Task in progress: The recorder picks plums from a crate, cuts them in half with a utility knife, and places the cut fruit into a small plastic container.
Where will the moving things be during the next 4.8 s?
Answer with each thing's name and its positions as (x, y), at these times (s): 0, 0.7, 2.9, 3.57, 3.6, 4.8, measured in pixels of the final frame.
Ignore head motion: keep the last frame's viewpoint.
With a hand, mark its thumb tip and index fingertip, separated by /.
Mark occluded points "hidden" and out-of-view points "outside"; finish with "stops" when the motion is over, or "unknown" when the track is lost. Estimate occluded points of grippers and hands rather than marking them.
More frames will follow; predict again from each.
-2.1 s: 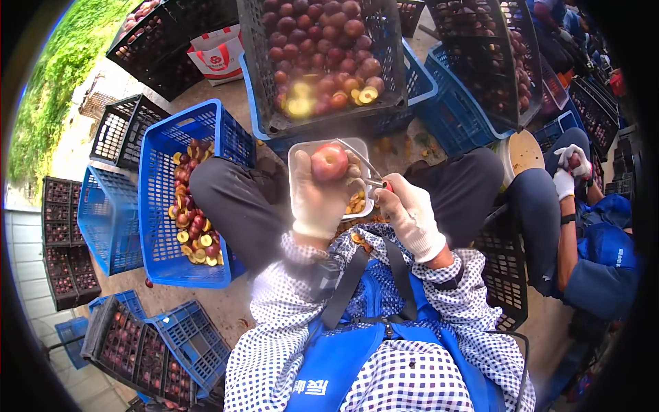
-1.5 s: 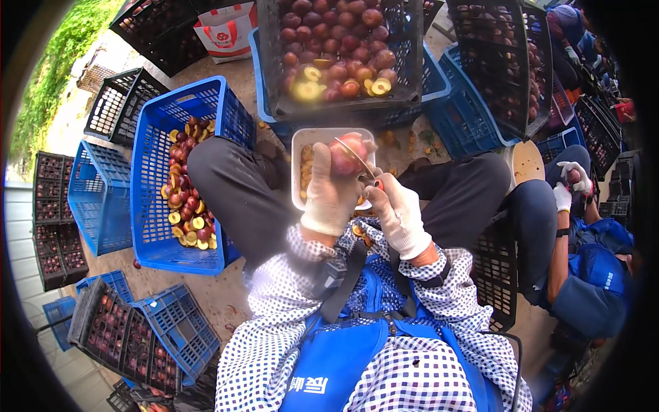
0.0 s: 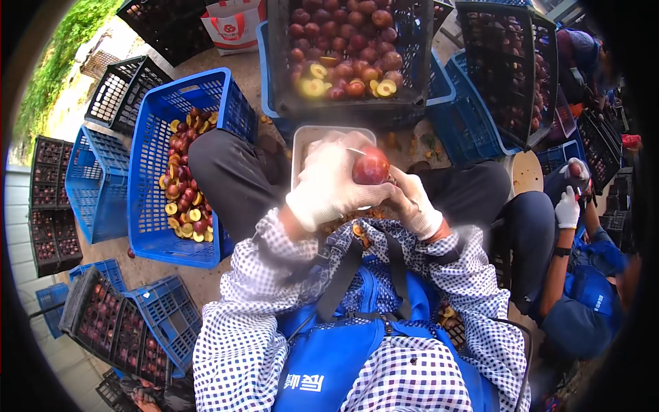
red-handled curved knife: (389, 179) (389, 189) (282, 55) (479, 100) (479, 100) (367, 178)
red plum: (370, 168) (350, 177) (161, 119) hidden hidden hidden
left hand: (375, 193)/(367, 149) (363, 203)/(355, 168) (336, 103)/(335, 112) (347, 82)/(340, 73) (344, 88)/(339, 75) (348, 156)/(358, 165)
right hand: (379, 192)/(364, 175) (389, 208)/(385, 201) (265, 71)/(271, 80) (462, 97)/(454, 103) (464, 98)/(456, 103) (360, 188)/(371, 189)

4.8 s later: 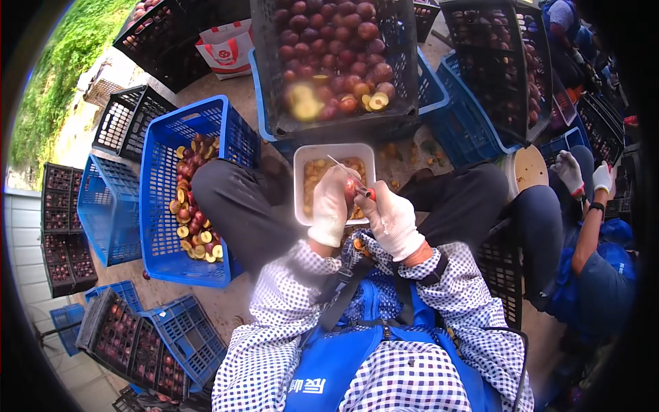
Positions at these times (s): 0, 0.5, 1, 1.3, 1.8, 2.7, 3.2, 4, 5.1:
red-handled curved knife: (362, 188) (376, 185) (358, 195) (354, 189) (375, 191) (358, 185) (431, 176) (365, 143) outside
red plum: (350, 190) (329, 173) (335, 178) (334, 179) (359, 187) (348, 193) (311, 180) hidden (356, 48)
left hand: (342, 169)/(354, 177) (301, 155)/(337, 156) (311, 174)/(343, 162) (338, 187)/(353, 170) (382, 201)/(367, 175) (378, 203)/(364, 176) (330, 202)/(335, 167) (343, 154)/(366, 156) (271, 81)/(304, 73)
right hand: (356, 199)/(367, 199) (374, 199)/(372, 206) (354, 205)/(363, 207) (352, 202)/(348, 195) (363, 205)/(346, 195) (355, 213)/(339, 198) (424, 187)/(422, 194) (349, 147)/(358, 162) (351, 5)/(317, 34)

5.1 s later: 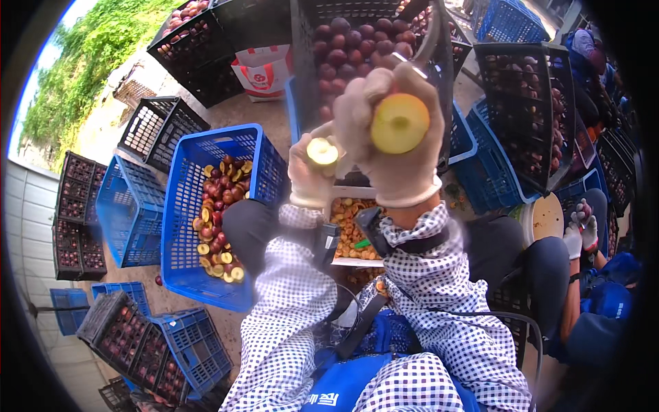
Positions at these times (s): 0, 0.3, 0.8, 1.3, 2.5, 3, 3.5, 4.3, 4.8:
red-handled curved knife: (420, 64) (260, 72) (453, 150) (485, 138) (403, 211) (417, 222) (384, 246) (417, 239) (380, 248)
red plum: (399, 123) (247, 118) hidden hidden hidden hidden hidden hidden hidden
purple-red plum: (409, 118) (409, 118) (406, 120) (400, 122) (389, 236) (367, 236) (370, 246) (346, 228) (355, 234)
yellow-fleshed plum half: (322, 151) (338, 134) hidden hidden hidden hidden hidden hidden hidden
left hand: (305, 128)/(338, 123) (347, 128)/(347, 127) (418, 128)/(403, 114) (380, 116)/(401, 112) (395, 228)/(389, 208) (339, 210)/(370, 211) (356, 223)/(371, 225) (326, 214)/(356, 204) (324, 224)/(364, 213)
right hand: (396, 72)/(364, 106) (255, 83)/(265, 97) (446, 152)/(438, 162) (487, 136)/(462, 141) (400, 232)/(401, 222) (412, 242)/(407, 242) (381, 258)/(390, 259) (413, 254)/(408, 254) (377, 260)/(383, 259)

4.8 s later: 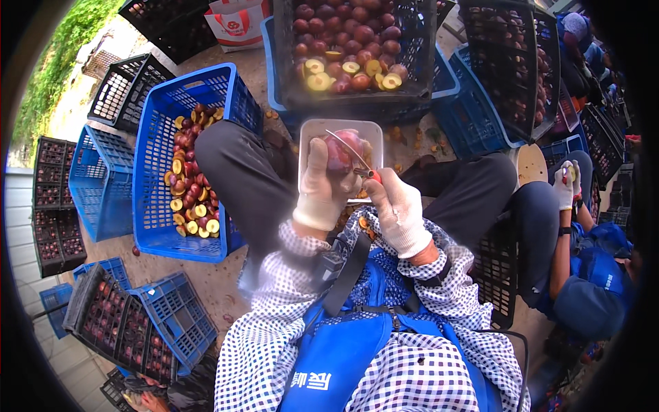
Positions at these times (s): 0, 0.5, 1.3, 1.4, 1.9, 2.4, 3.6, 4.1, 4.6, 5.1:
red-handled curved knife: (370, 172) (365, 168) (375, 180) (385, 177) (386, 173) (400, 172) (390, 119) (444, 112) (304, 33) (473, 93)
purple-red plum: (344, 150) (348, 152) (361, 158) (359, 163) (359, 160) (345, 175) hidden (420, 146) (183, 98) hidden
yellow-fleshed plum half: hidden hidden hidden hidden hidden hidden hidden (371, 169) (373, 119) (373, 79)
left hand: (310, 140)/(351, 135) (342, 157)/(360, 141) (366, 176)/(372, 140) (386, 189)/(370, 145) (388, 184)/(366, 145) (353, 197)/(343, 155) (368, 132)/(376, 127) (364, 135)/(400, 148) (335, 118)/(356, 121) (369, 56)/(347, 55)
right hand: (367, 185)/(373, 185) (362, 184)/(361, 177) (371, 194)/(361, 170) (374, 190)/(363, 175) (380, 190)/(367, 179) (411, 188)/(421, 176) (369, 121)/(378, 137) (425, 112)/(422, 121) (283, 40)/(284, 63) (467, 86)/(453, 98)

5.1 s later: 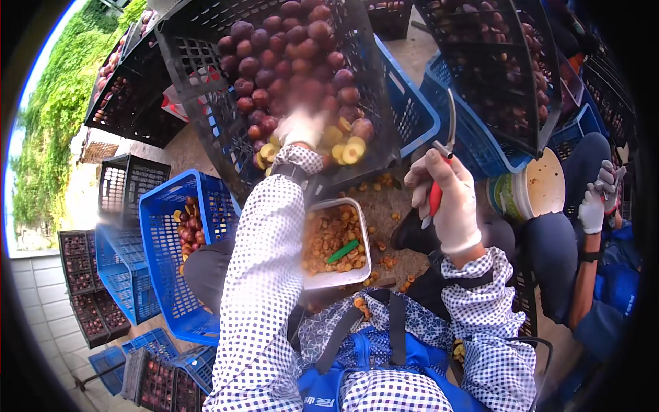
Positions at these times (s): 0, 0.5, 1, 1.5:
red-handled curved knife: (444, 157) (423, 160) (429, 158) (440, 154)
yellow-fleshed plum half: (320, 173) (313, 124) hidden hidden
reddish plum: (362, 129) (362, 129) (323, 135) (265, 148)
left hand: (327, 114)/(306, 116) (290, 118)/(318, 108) (368, 143)/(361, 121) (240, 143)/(275, 131)
right hand: (433, 152)/(419, 168) (414, 161)/(404, 170) (418, 158)/(407, 166) (443, 159)/(411, 152)

